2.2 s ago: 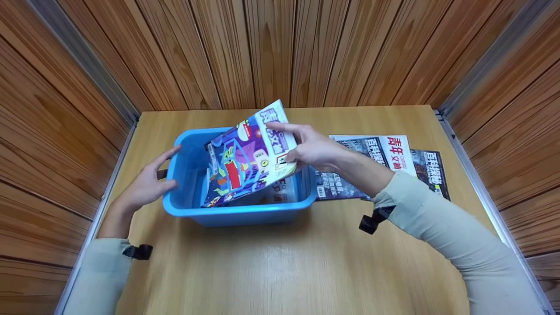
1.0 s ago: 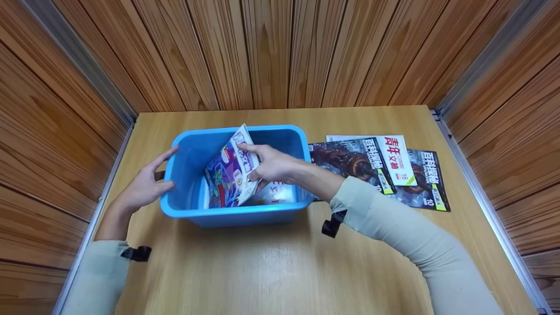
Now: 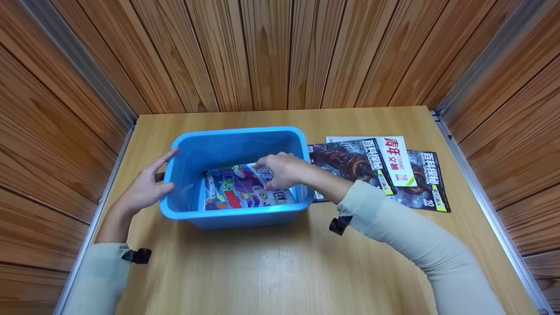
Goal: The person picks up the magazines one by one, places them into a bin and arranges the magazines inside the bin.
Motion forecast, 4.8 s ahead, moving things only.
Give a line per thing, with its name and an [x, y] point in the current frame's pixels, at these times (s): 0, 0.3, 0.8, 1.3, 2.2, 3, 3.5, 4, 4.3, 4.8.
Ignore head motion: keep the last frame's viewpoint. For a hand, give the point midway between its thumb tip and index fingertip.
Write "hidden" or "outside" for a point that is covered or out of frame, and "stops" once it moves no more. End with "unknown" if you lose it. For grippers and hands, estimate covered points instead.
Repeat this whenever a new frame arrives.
right hand: [261, 178] [263, 174] [261, 168] [270, 153] [309, 136] [345, 139] [357, 140] [366, 139] [369, 143] [369, 155]

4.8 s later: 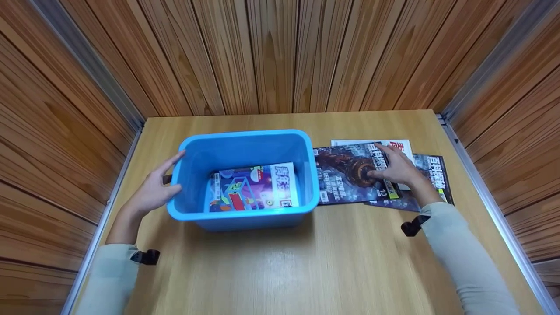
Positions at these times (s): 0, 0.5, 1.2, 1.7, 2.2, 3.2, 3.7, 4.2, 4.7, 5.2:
dark sci-fi cover magazine: [353, 173] [353, 173] [353, 173] [353, 173] [355, 175] [354, 170] [353, 163] [354, 164] [358, 155] [363, 146]
right hand: [375, 158] [374, 166] [373, 169] [374, 171] [378, 170] [380, 161] [382, 153] [382, 154] [388, 148] [397, 138]

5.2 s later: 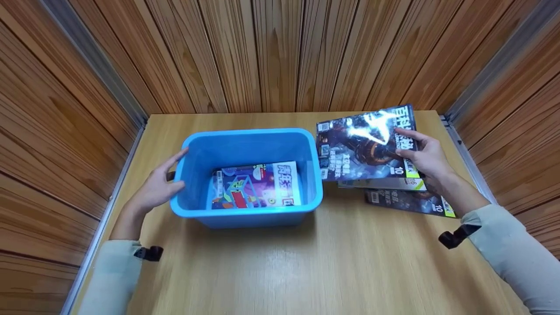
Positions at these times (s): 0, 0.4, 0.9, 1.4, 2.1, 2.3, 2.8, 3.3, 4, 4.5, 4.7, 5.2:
dark sci-fi cover magazine: [367, 146] [373, 130] [372, 130] [371, 130] [372, 131] [371, 131] [372, 131] [372, 131] [373, 132] [366, 140] [364, 142] [358, 142]
left hand: [191, 165] [191, 164] [197, 197] [213, 198] [237, 174] [244, 168] [265, 160] [284, 147] [307, 131] stops
right hand: [400, 139] [410, 124] [409, 122] [408, 122] [409, 122] [410, 121] [410, 121] [410, 122] [408, 123] [397, 130] [392, 132] [383, 132]

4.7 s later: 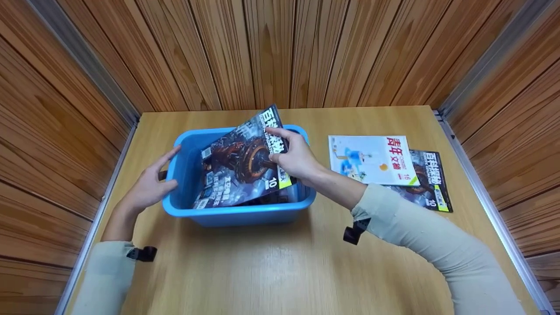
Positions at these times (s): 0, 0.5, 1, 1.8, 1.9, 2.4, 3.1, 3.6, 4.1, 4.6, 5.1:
dark sci-fi cover magazine: [242, 162] [237, 164] [237, 170] [244, 173] [246, 174] [249, 178] [250, 185] stops
right hand: [271, 142] [263, 145] [255, 156] [265, 167] [268, 169] [276, 169] [275, 159] [281, 145] [297, 141] [325, 138] [348, 136]

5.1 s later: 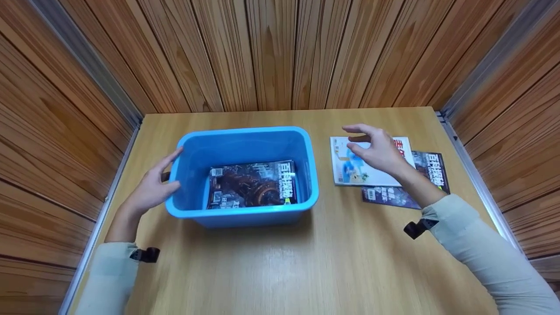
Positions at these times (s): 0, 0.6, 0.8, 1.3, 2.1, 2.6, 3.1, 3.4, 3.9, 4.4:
right hand: [350, 138] [375, 137] [382, 137] [397, 136] [395, 150] [396, 155] [396, 161] stops

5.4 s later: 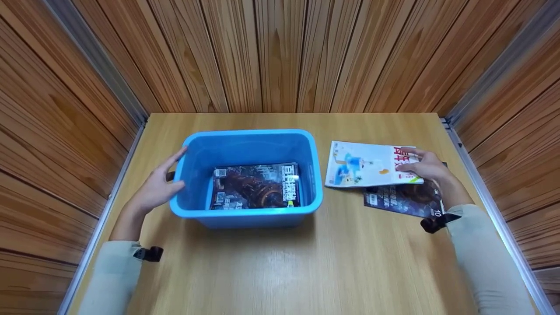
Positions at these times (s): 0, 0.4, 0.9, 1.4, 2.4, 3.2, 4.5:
white magazine with red title: [374, 165] [372, 163] [373, 160] [378, 155] [379, 149] [387, 135] [386, 113]
right hand: [404, 157] [403, 155] [405, 152] [410, 149] [413, 142] [422, 129] [426, 112]

